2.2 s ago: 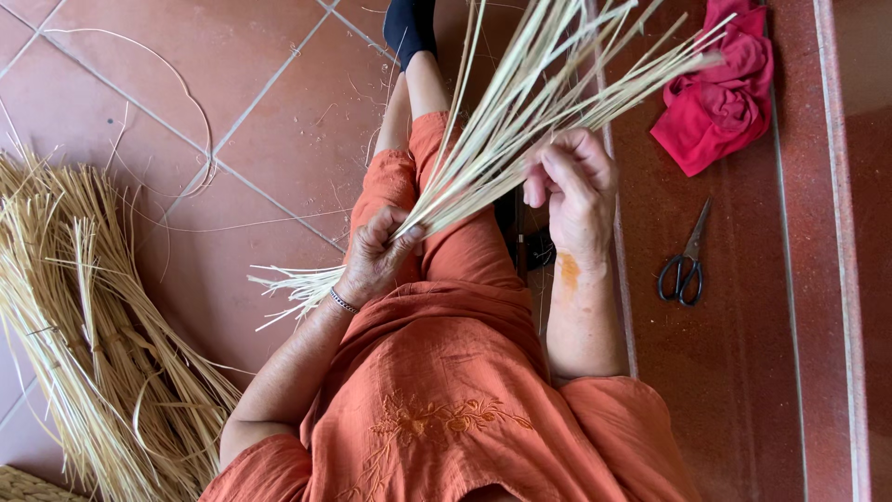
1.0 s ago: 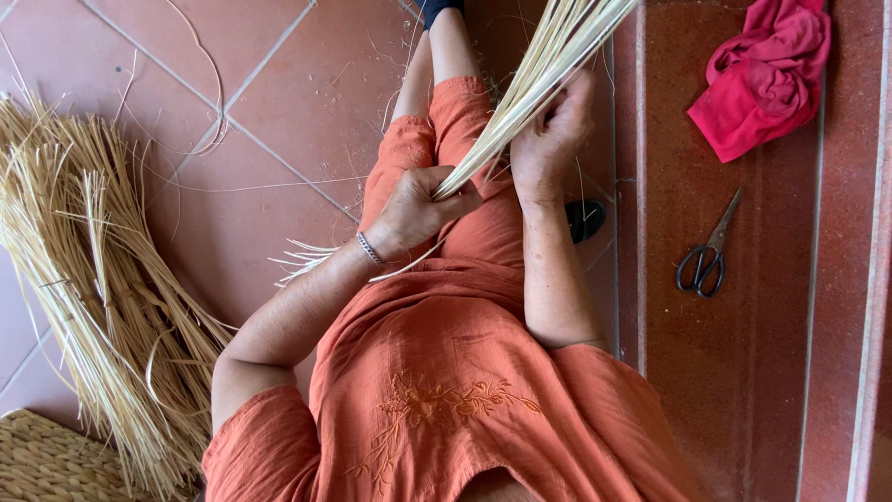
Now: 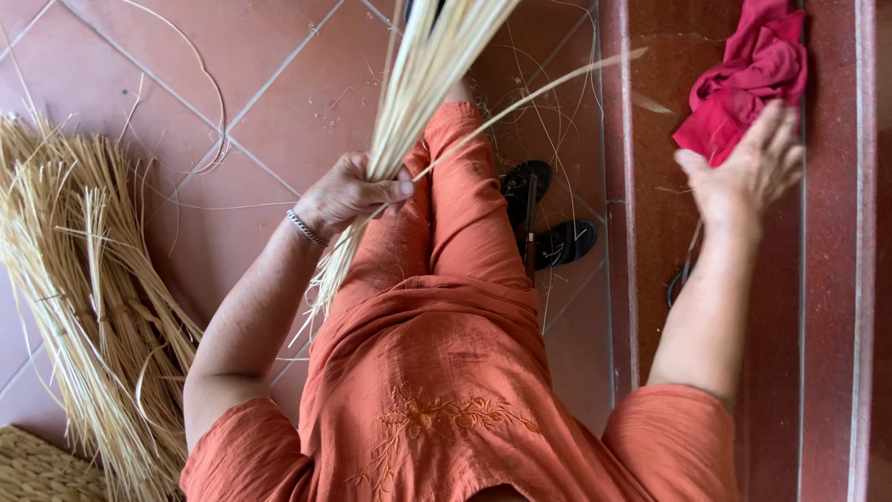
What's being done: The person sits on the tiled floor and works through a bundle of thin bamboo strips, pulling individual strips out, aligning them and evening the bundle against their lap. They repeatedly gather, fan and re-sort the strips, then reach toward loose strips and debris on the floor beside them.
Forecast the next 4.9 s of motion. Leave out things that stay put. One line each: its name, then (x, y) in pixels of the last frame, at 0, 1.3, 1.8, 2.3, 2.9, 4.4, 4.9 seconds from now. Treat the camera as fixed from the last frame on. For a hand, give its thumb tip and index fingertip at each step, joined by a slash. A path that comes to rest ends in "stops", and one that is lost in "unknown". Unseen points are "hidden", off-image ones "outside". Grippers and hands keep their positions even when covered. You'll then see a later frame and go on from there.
small bundle of pale bamboo strips: (394, 139) (376, 167) (363, 195) (359, 215) (404, 223) (443, 238) (451, 241)
left hand: (409, 190)/(408, 188) (388, 193)/(393, 197) (380, 214)/(383, 226) (373, 258)/(375, 253) (399, 281)/(404, 275) (413, 286)/(419, 264) (406, 272)/(421, 280)
right hand: (695, 143)/(743, 98) (411, 223)/(403, 200) (415, 243)/(411, 246) (697, 198)/(692, 216) (515, 262)/(514, 224) (585, 235)/(620, 221) (450, 288)/(453, 240)

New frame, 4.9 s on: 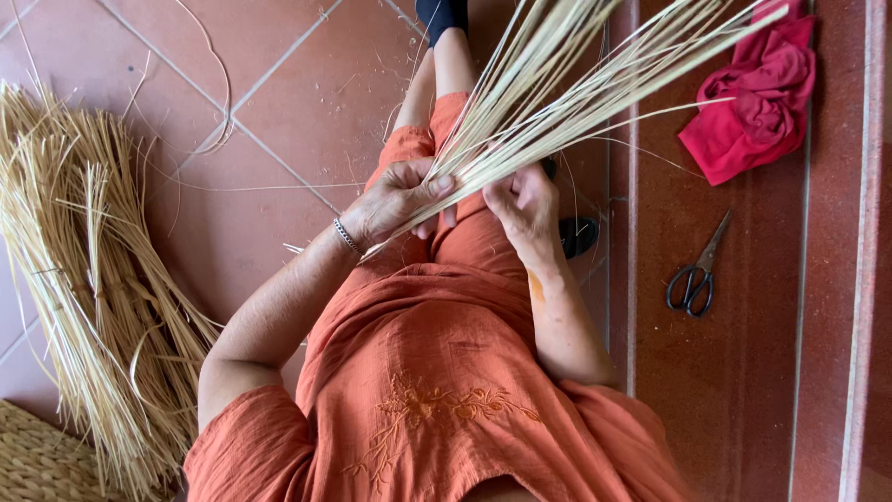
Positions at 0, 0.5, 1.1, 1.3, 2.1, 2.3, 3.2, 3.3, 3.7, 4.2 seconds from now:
small bundle of pale bamboo strips: (491, 153) (503, 160) (534, 144) (537, 138) (531, 137) (528, 137) (507, 156) (506, 157) (502, 165) (519, 169)
left hand: (448, 179)/(458, 193) (447, 162)/(472, 178) (460, 181)/(481, 196) (458, 170)/(474, 178) (481, 128)/(476, 129) (463, 117)/(456, 121) (254, 75)/(196, 33) (319, 106)/(275, 54) (428, 176)/(428, 170) (444, 196)/(440, 189)
right hand: (489, 193)/(489, 158) (495, 171)/(500, 153) (487, 148)/(486, 137) (490, 138)/(490, 127) (476, 152)/(487, 131) (482, 147)/(486, 133) (497, 142)/(494, 140) (492, 143)/(490, 143) (467, 160)/(473, 143) (472, 172)/(488, 157)

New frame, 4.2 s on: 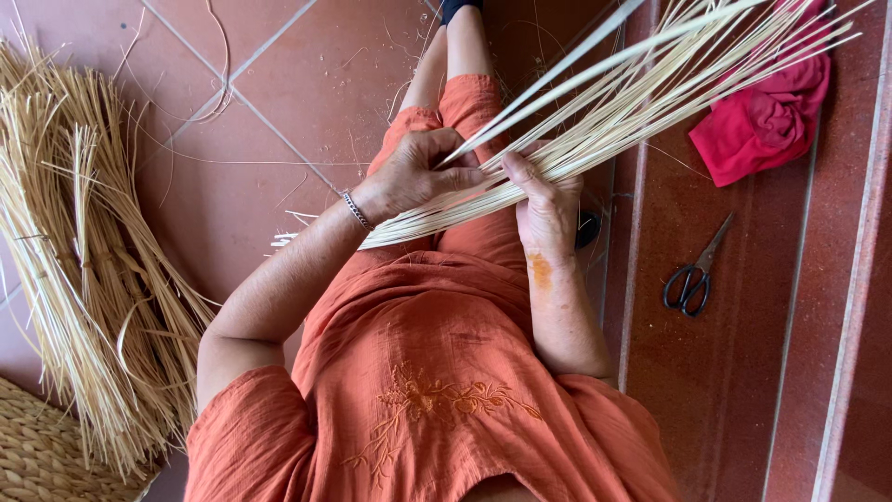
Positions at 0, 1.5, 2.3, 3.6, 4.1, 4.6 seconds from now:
small bundle of pale bamboo strips: (555, 159) (563, 163) (543, 155) (521, 163) (527, 167) (517, 157)
left hand: (480, 180)/(475, 172) (461, 171)/(459, 176) (456, 155)/(454, 155) (441, 157)/(443, 150) (439, 153)/(442, 146) (465, 188)/(454, 175)
right hand: (511, 159)/(527, 145) (537, 146)/(525, 152) (495, 152)/(493, 138) (482, 158)/(471, 144) (477, 165)/(474, 169) (547, 135)/(493, 100)

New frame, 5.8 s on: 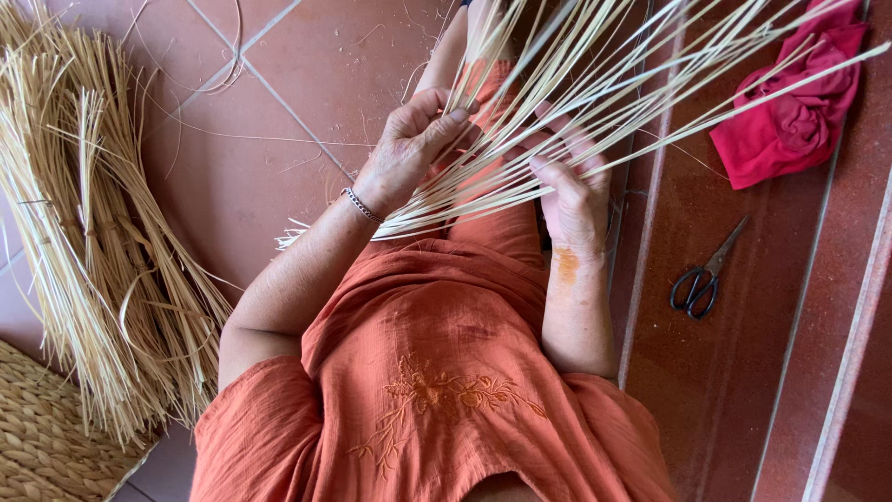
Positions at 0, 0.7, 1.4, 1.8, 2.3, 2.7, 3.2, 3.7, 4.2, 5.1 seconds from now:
small bundle of pale bamboo strips: (519, 146) (536, 143) (540, 147) (540, 155) (550, 158) (555, 152) (583, 137) (586, 142) (533, 138) (487, 139)
left hand: (458, 111)/(469, 115) (479, 142)/(488, 145) (468, 137)/(477, 131) (467, 144)/(474, 141) (468, 150)/(473, 150) (465, 133)/(468, 130) (459, 106)/(467, 111) (498, 151)/(497, 143) (487, 145)/(487, 154) (481, 151)/(476, 152)
right hand: (539, 167)/(547, 122) (509, 143)/(524, 116) (497, 143)/(498, 144) (518, 139)/(514, 109) (510, 152)/(512, 122) (519, 134)/(512, 148) (561, 131)/(521, 137) (535, 148)/(532, 121) (516, 152)/(524, 117) (510, 162)/(522, 122)

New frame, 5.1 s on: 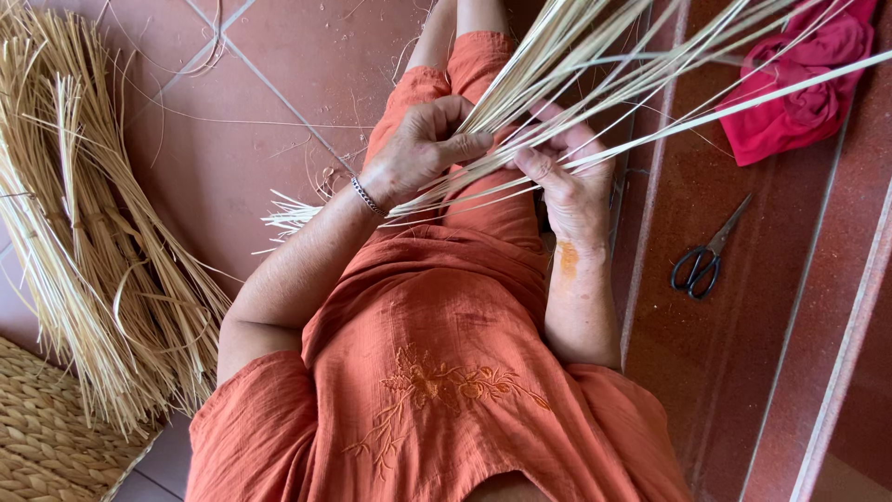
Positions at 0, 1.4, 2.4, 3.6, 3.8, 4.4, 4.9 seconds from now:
small bundle of pale bamboo strips: (495, 128) (494, 104) (495, 107) (550, 137) (552, 140) (535, 101) (527, 87)
left hand: (489, 141)/(483, 141) (499, 126)/(503, 124) (505, 134)/(509, 125) (532, 181)/(523, 179) (534, 184)/(525, 182) (528, 142)/(527, 143) (529, 124)/(532, 124)
right hand: (520, 153)/(531, 109) (539, 128)/(543, 108) (544, 121)/(548, 102) (700, 149)/(712, 143) (776, 112)/(822, 80) (634, 128)/(640, 131) (511, 155)/(513, 163)

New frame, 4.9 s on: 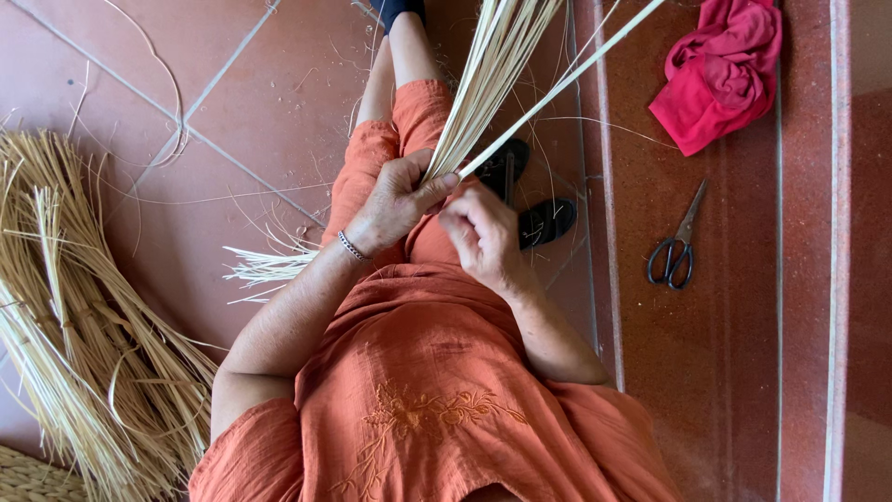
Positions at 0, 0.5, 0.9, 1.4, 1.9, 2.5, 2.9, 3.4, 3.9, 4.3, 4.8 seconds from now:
small bundle of pale bamboo strips: (449, 151) (459, 168) (464, 174) (486, 184) (427, 151) (419, 85) (357, 114) (330, 106) (280, 113) (272, 93) (213, 79)
left hand: (456, 180)/(460, 179) (459, 203)/(457, 203) (462, 207)/(465, 198) (475, 212)/(468, 179) (391, 188)/(394, 145) (314, 146)/(321, 127) (217, 93)/(222, 60) (182, 108)/(162, 36) (77, 79)/(142, 85) (120, 102)/(125, 74) (62, 63)/(96, 53)
right hand: (446, 207)/(450, 213) (516, 158)/(513, 138) (552, 150)/(546, 151) (499, 151)/(465, 140) (579, 102)/(567, 97) (610, 59)/(602, 64) (550, 74)/(519, 81) (568, 70)/(542, 83) (538, 83)/(510, 94) (561, 74)/(535, 94) (531, 53)/(519, 81)

